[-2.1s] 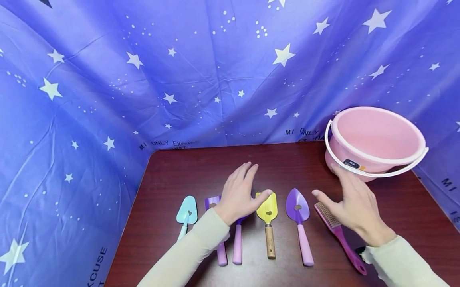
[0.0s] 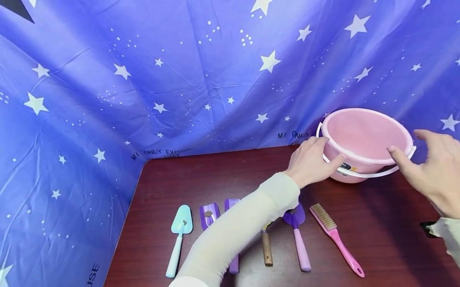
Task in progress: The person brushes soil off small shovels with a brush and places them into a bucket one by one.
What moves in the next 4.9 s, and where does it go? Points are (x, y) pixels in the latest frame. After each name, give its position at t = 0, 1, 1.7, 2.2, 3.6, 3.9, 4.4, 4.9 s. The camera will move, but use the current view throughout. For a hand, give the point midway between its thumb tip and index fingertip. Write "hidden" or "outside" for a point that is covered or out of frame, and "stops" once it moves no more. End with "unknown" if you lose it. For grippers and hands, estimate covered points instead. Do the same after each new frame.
pink bucket with white handle: (364, 145) (364, 145) (365, 145) (364, 145) (361, 146) (356, 146) (350, 146) (344, 147)
left hand: (344, 150) (358, 149) (350, 155) (348, 152) (347, 154) (342, 154) (335, 155) (330, 155)
right hand: (414, 139) (431, 139) (427, 147) (416, 151) (406, 153) (403, 153) (397, 153) (391, 153)

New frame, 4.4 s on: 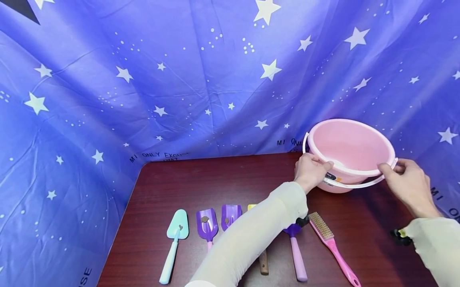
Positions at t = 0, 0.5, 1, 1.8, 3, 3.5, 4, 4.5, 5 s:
pink bucket with white handle: (349, 155) (343, 155) (336, 156) (323, 155) (307, 155) (301, 155) (293, 155) (284, 156) (278, 157)
left hand: (334, 163) (328, 163) (321, 163) (307, 164) (292, 164) (286, 164) (278, 165) (269, 166) (264, 168)
right hand: (395, 162) (389, 162) (381, 163) (365, 162) (348, 161) (341, 160) (332, 159) (323, 159) (317, 160)

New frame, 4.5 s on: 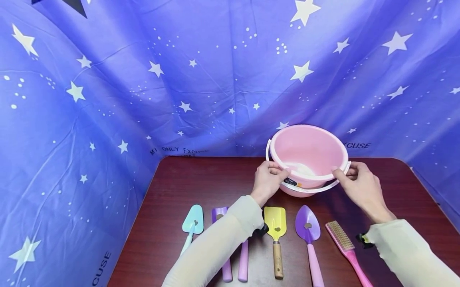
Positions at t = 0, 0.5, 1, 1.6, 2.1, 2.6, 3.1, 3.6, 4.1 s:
pink bucket with white handle: (308, 160) (302, 161) (297, 161) (290, 162) (284, 163) (279, 162) (274, 163) (269, 163) (266, 164)
left hand: (292, 169) (286, 170) (281, 172) (274, 174) (269, 175) (264, 176) (259, 177) (254, 177) (251, 178)
right hand: (349, 166) (343, 167) (337, 167) (330, 167) (323, 167) (318, 167) (312, 166) (307, 167) (303, 166)

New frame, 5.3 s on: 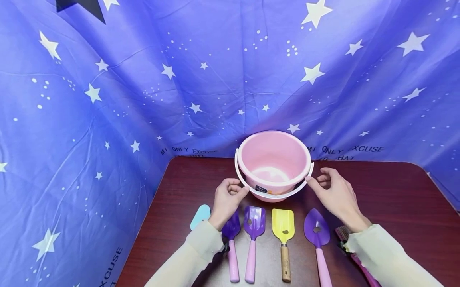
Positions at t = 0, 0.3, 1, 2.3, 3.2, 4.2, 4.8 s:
light blue shovel: (198, 224) (198, 224) (198, 224) (198, 224) (198, 224) (200, 237) (201, 237)
left hand: (249, 186) (244, 194) (231, 208) (211, 230) (203, 241) (201, 249) (202, 251)
right hand: (322, 174) (324, 182) (335, 198) (353, 229) (368, 244) (364, 258) (365, 263)

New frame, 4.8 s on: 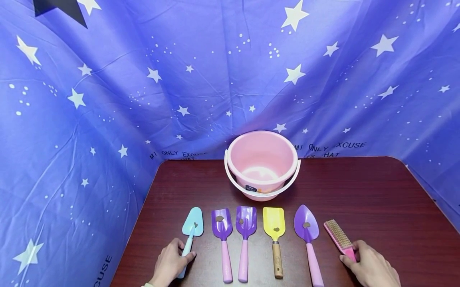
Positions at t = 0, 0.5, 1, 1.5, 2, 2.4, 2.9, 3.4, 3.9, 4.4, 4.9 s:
pink scrub brush: (348, 251) (348, 251) (349, 247) (348, 245) (341, 239) (333, 230) (318, 224) (300, 221) (283, 216) (263, 215) (246, 219)
right hand: (351, 254) (354, 255) (356, 251) (356, 250) (348, 241) (343, 236) (330, 228) (312, 226) (293, 221) (273, 219) (255, 223)

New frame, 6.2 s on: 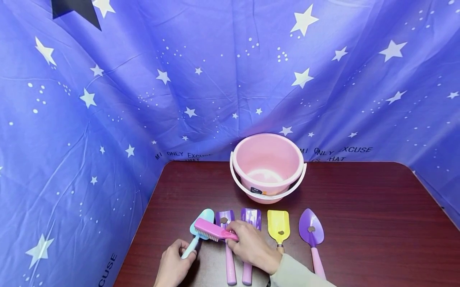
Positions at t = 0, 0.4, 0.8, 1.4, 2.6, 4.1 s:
left hand: (198, 252) (198, 253) (198, 254) (196, 257) (195, 260) (195, 263)

